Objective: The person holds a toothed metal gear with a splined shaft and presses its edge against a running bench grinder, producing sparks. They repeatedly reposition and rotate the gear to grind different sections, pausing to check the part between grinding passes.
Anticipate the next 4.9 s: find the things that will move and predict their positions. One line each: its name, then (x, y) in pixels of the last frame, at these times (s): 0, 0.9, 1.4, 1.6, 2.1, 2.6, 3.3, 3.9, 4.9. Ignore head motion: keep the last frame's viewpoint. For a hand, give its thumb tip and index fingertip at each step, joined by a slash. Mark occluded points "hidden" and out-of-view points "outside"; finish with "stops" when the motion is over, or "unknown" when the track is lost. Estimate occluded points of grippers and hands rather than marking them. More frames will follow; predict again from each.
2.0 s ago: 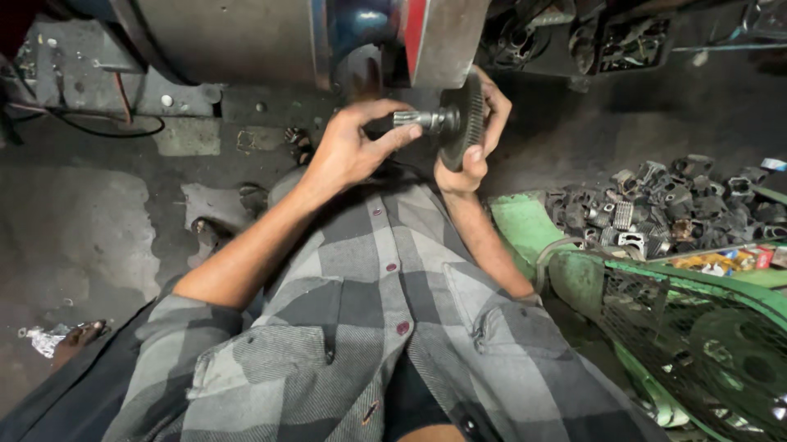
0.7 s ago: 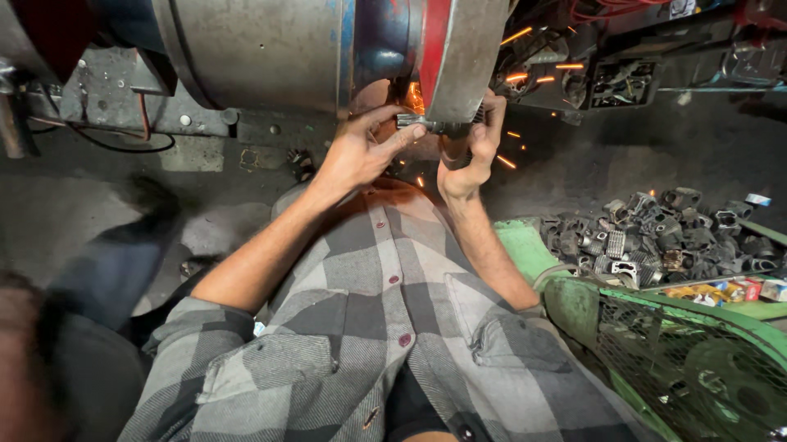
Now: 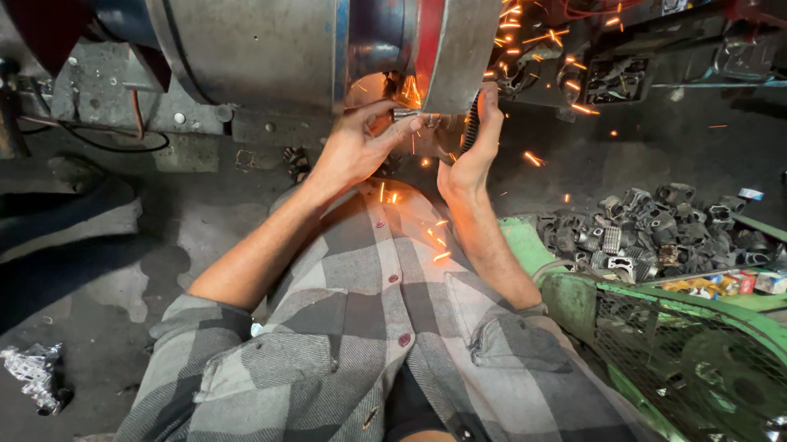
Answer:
metal gear with splined shaft: (449, 122) (444, 120) (462, 187) (462, 190) (451, 127) (447, 123) (446, 125) (446, 123) (452, 187)
left hand: (418, 125)/(412, 109) (413, 122)/(399, 115) (423, 208)/(428, 180) (421, 209)/(426, 179) (418, 136)/(415, 124) (415, 123)/(398, 107) (415, 120)/(396, 110) (414, 118)/(411, 117) (415, 194)/(419, 190)
right hand: (495, 95)/(463, 90) (493, 81)/(457, 70) (482, 235)/(494, 168) (477, 244)/(499, 173) (487, 135)/(477, 78) (484, 119)/(472, 75) (488, 94)/(465, 82) (489, 83)/(455, 73) (477, 221)/(481, 137)

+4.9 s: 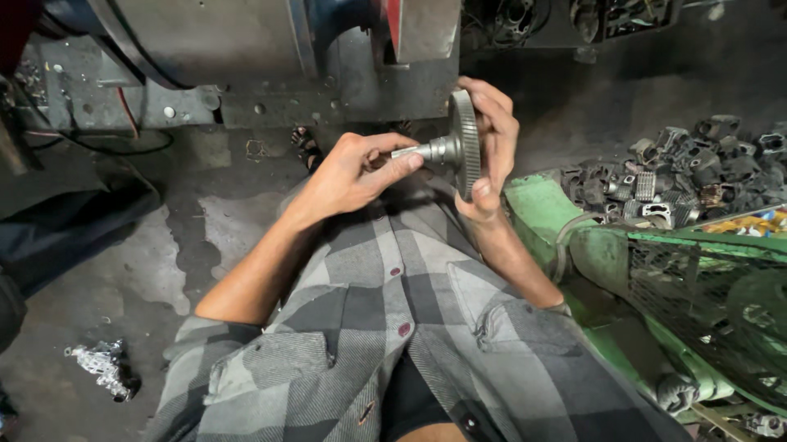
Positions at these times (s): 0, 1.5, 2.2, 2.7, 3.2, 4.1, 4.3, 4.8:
metal gear with splined shaft: (453, 147) (442, 79) (438, 79) (439, 79) (441, 77) (449, 138) (449, 121) (445, 80)
left hand: (415, 160)/(421, 155) (400, 87)/(384, 73) (398, 86)/(379, 74) (398, 82)/(380, 81) (399, 79)/(381, 85) (401, 161)/(402, 134) (403, 140)/(396, 114) (399, 91)/(394, 78)
right hand: (481, 180)/(478, 88) (476, 78)/(462, 15) (478, 58)/(454, 22) (474, 48)/(448, 29) (479, 35)/(451, 19) (460, 186)/(480, 112) (465, 157)/(476, 83) (474, 94)/(460, 56)

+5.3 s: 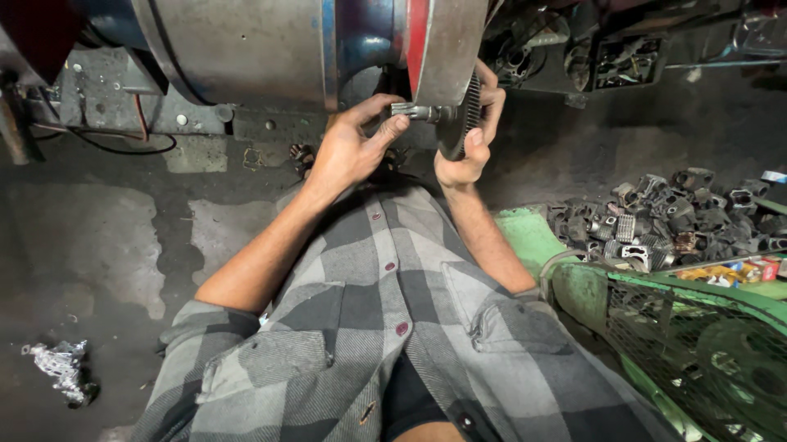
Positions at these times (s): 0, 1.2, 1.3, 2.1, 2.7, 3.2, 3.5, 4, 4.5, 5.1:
metal gear with splined shaft: (449, 114) (445, 114) (445, 114) (439, 111) (453, 158) (448, 128) (448, 115) stops
left hand: (407, 121)/(401, 104) (404, 114)/(389, 96) (406, 113)/(391, 93) (403, 103)/(397, 106) (408, 166)/(408, 144) (403, 135)/(402, 118) (408, 121)/(403, 103) (403, 117)/(401, 102) (401, 114)/(393, 95) (398, 114)/(389, 99)
right hand: (477, 129)/(461, 94) (483, 90)/(462, 90) (484, 90)/(461, 89) (483, 53)/(444, 51) (467, 194)/(487, 135) (472, 149)/(477, 96) (478, 130)/(478, 75) (476, 126)/(476, 69) (474, 120)/(476, 65) (482, 93)/(465, 72)

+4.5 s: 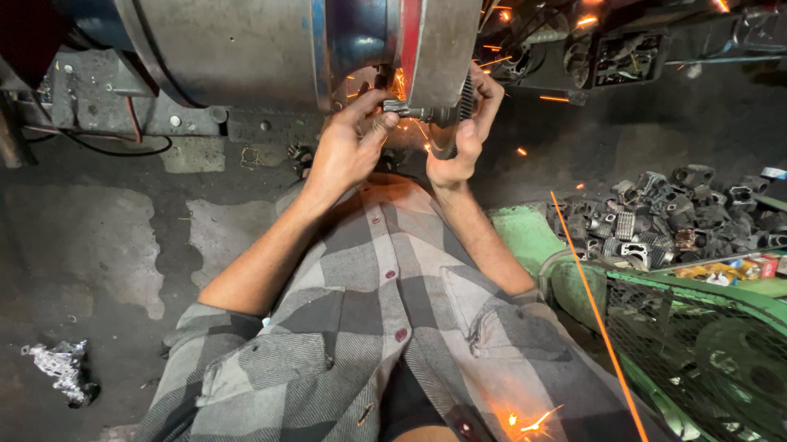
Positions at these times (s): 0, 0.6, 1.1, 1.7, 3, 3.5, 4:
right hand: (470, 120)/(472, 65) (479, 92)/(462, 71) (481, 74)/(449, 69) (477, 74)/(439, 77) (468, 139)/(469, 91) (465, 122)/(463, 87) (457, 131)/(467, 83)

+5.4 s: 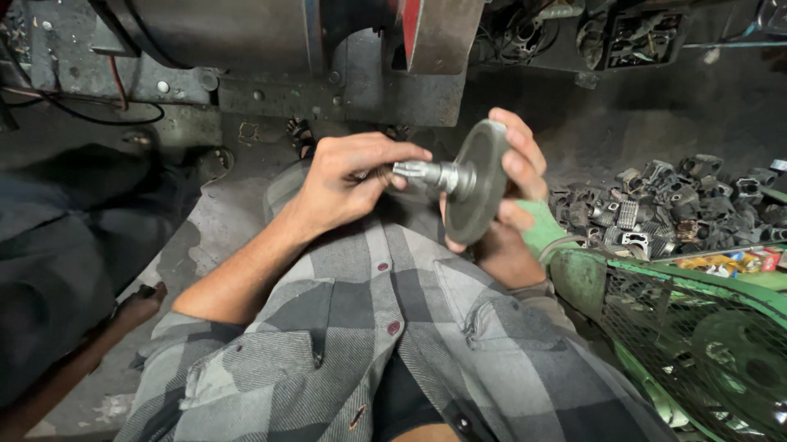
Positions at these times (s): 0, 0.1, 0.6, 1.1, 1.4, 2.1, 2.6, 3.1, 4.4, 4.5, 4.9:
metal gear with splined shaft: (466, 179) (460, 156) (449, 89) (448, 89) (445, 87) (440, 82) (441, 123) (452, 127) (443, 87) (442, 87) (436, 89)
left hand: (395, 175)/(421, 153) (405, 154)/(416, 132) (403, 99)/(396, 77) (400, 88)/(395, 68) (398, 84)/(393, 63) (400, 78)/(386, 73) (412, 128)/(394, 135) (411, 125)/(403, 149) (398, 82)/(388, 64) (398, 80)/(389, 69) (394, 75)/(393, 75)
right hand: (448, 244)/(517, 190) (458, 226)/(503, 158) (478, 115)/(480, 61) (475, 102)/(476, 66) (479, 89)/(472, 56) (488, 46)/(458, 38) (483, 89)/(444, 94) (488, 158)/(482, 70) (478, 90)/(464, 48) (480, 86)/(465, 48) (477, 73)/(457, 60)

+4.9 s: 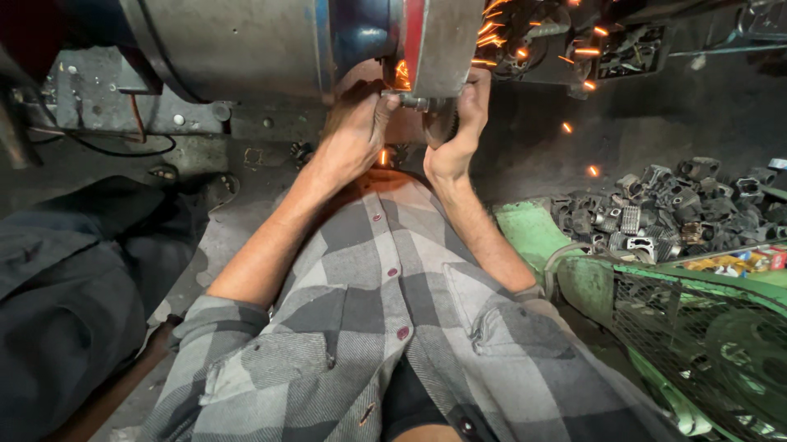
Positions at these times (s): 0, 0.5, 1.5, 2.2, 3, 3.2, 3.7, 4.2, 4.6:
metal gear with splined shaft: (437, 107) (444, 109) (441, 108) (441, 110) (441, 112) (443, 116) (446, 134) (442, 112) (443, 113)
left hand: (396, 96)/(395, 96) (410, 120)/(395, 105) (402, 109)/(382, 100) (399, 108)/(382, 115) (402, 109)/(388, 108) (402, 116)/(383, 106) (407, 150)/(412, 123) (400, 112)/(385, 101) (405, 109)/(391, 104)
right hand: (474, 90)/(455, 79) (486, 102)/(463, 79) (478, 86)/(460, 82) (476, 76)/(454, 79) (478, 75)/(459, 75) (479, 89)/(458, 85) (466, 164)/(471, 104) (468, 110)/(461, 72) (470, 108)/(463, 75)

